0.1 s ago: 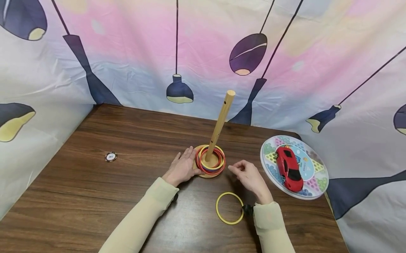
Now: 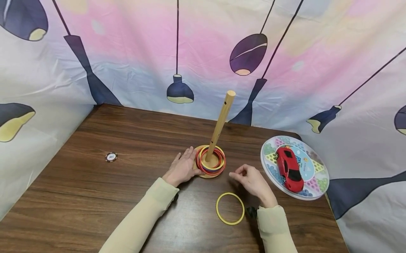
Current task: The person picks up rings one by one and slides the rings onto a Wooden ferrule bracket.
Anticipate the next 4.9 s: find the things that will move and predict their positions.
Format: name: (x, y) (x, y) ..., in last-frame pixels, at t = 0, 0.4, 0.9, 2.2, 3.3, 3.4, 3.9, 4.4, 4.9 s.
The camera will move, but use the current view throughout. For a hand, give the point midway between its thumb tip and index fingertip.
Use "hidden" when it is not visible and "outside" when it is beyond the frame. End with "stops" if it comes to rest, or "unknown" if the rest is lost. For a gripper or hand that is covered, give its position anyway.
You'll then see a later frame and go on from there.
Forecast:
yellow plastic ring: (230, 209) (230, 209) (229, 211) (223, 195) (241, 108) (242, 106) (237, 105) (228, 122) (218, 151)
right hand: (228, 176) (228, 203) (229, 197) (226, 185) (247, 121) (246, 120) (242, 118) (233, 132) (224, 152)

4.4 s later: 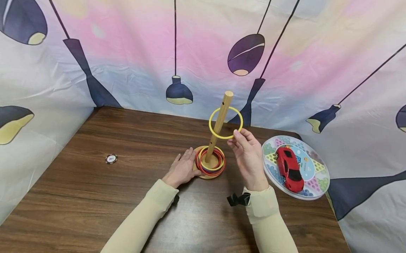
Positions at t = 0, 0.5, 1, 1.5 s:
yellow plastic ring: (226, 122) (217, 151) (216, 157) (214, 159)
right hand: (232, 132) (223, 153) (223, 157) (220, 161)

